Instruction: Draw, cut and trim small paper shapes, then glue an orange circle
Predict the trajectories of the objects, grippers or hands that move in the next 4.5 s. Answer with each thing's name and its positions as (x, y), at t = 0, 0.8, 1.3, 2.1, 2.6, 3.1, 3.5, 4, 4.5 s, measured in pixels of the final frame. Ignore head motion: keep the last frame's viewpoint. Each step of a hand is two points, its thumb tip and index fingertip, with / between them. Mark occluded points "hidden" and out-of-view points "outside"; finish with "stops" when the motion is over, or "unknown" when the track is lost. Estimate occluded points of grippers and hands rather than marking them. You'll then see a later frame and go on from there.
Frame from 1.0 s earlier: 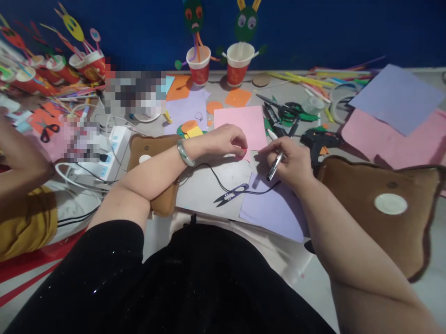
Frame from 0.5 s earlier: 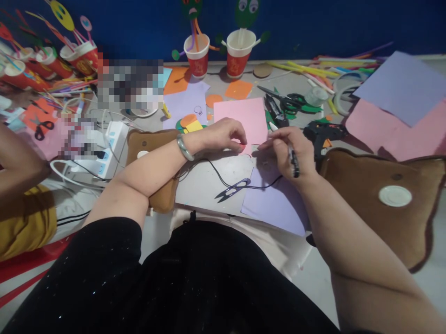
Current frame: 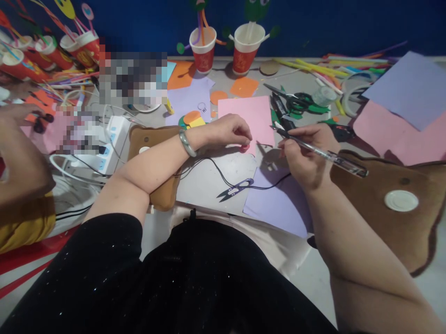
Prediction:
black and clear pen: (319, 151) (320, 147) (316, 152) (296, 167) (285, 169) (290, 168) (297, 167) (298, 168) (286, 170)
right hand: (279, 139)/(285, 133) (271, 148)/(274, 147) (268, 151)/(272, 150) (258, 160)/(258, 160) (252, 158)/(251, 159) (256, 160)/(256, 161) (261, 159)/(261, 161) (261, 159)/(263, 162) (253, 160)/(253, 161)

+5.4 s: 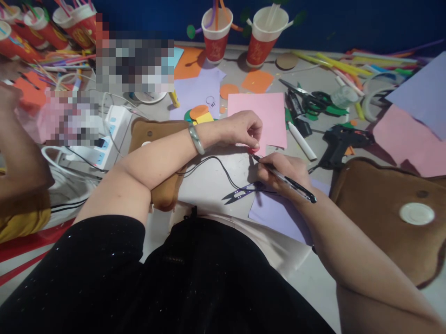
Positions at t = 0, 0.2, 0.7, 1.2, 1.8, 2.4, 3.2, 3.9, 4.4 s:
black and clear pen: (283, 177) (287, 176) (297, 171) (308, 159) (309, 161) (311, 159) (345, 152) (284, 170) (368, 124)
left hand: (248, 146)/(250, 145) (249, 146)/(250, 144) (251, 146)/(251, 145) (250, 146)/(252, 140) (250, 146)/(250, 141) (249, 146)/(249, 138) (248, 144)/(255, 133) (249, 143)/(258, 125) (254, 171)/(268, 167)
right hand: (256, 163)/(256, 165) (258, 162)/(258, 164) (264, 159)/(265, 158) (268, 152)/(269, 151) (267, 155)/(271, 156) (269, 154)/(274, 155) (286, 147)/(288, 147) (273, 149)/(265, 147) (308, 115)/(296, 116)

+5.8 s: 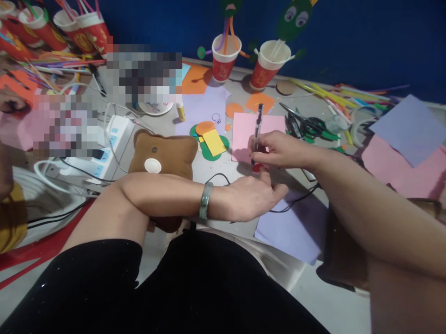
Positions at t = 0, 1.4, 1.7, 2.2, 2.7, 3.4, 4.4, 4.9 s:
black and clear pen: (256, 135) (302, 141) (307, 147) (334, 158) (272, 171) (287, 179) (281, 179) (282, 179)
small red cap: (256, 168) (255, 168) (257, 169) (258, 168) (259, 167) (267, 170) stops
left hand: (259, 192)/(270, 190) (254, 191)/(265, 187) (252, 190)/(262, 187) (253, 176)/(262, 175) (251, 149)/(258, 153) (241, 154)/(248, 157) (242, 152)/(250, 155) (258, 165)/(256, 166)
right hand: (249, 156)/(251, 156) (266, 155)/(271, 157) (268, 158)/(273, 160) (282, 153)/(285, 156) (249, 169)/(265, 156) (264, 169)/(280, 163) (261, 168)/(277, 163) (258, 170)/(277, 163)

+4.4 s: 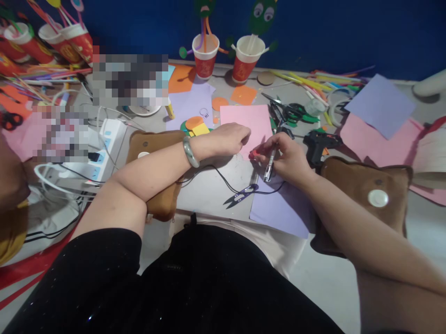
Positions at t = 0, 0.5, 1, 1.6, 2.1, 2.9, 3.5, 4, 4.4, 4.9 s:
black and clear pen: (270, 162) (270, 162) (280, 162) (270, 167) (270, 166) (269, 162) (272, 162) (274, 160) (271, 163) (326, 154)
left hand: (232, 142)/(240, 145) (247, 152)/(247, 154) (245, 153)/(249, 155) (237, 149)/(244, 154) (237, 150)/(246, 155) (238, 150)/(246, 154) stops
right hand: (250, 155)/(264, 148) (247, 156)/(264, 148) (269, 150)/(275, 145) (261, 153)/(264, 150) (261, 154)/(264, 152) (251, 156)/(260, 152) (251, 153)/(259, 151) (253, 153)/(260, 151) (251, 153)/(259, 151) (297, 138)/(279, 129)

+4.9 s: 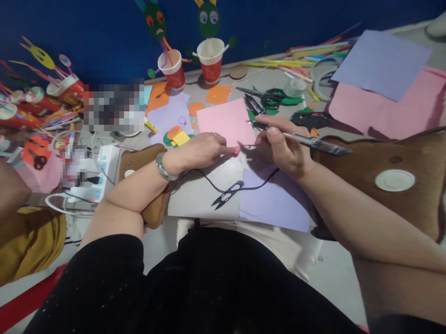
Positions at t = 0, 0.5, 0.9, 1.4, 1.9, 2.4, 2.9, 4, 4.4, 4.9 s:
black and clear pen: (298, 138) (280, 172) (262, 175) (261, 175) (268, 171) (280, 162) (277, 161) (275, 164) (302, 136) (246, 97)
right hand: (264, 128)/(249, 122) (243, 166)/(250, 166) (237, 166)/(245, 171) (237, 165)/(245, 171) (238, 166)/(249, 168) (249, 157)/(254, 161) (248, 156)/(252, 160) (244, 160)/(251, 164) (259, 140)/(266, 142) (235, 116)/(236, 124)

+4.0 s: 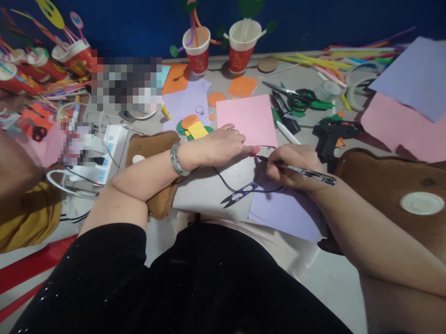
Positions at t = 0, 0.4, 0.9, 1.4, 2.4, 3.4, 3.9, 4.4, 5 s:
black and clear pen: (296, 170) (335, 144) (278, 93) (243, 109) (250, 108) (295, 113) (302, 119) (305, 128) (361, 120)
left hand: (237, 149)/(249, 150) (238, 149)/(251, 150) (234, 150)/(250, 150) (235, 150)/(247, 152) (233, 151)/(248, 151) (229, 152)/(247, 151) (232, 153)/(248, 150) (230, 153)/(247, 151) (252, 147)/(258, 137)
right hand: (262, 161)/(269, 166) (283, 143)/(290, 146) (259, 112)/(259, 122) (231, 129)/(243, 129) (237, 127)/(246, 129) (267, 126)/(269, 134) (269, 127)/(271, 137) (275, 133)/(275, 144) (304, 115)/(308, 123)

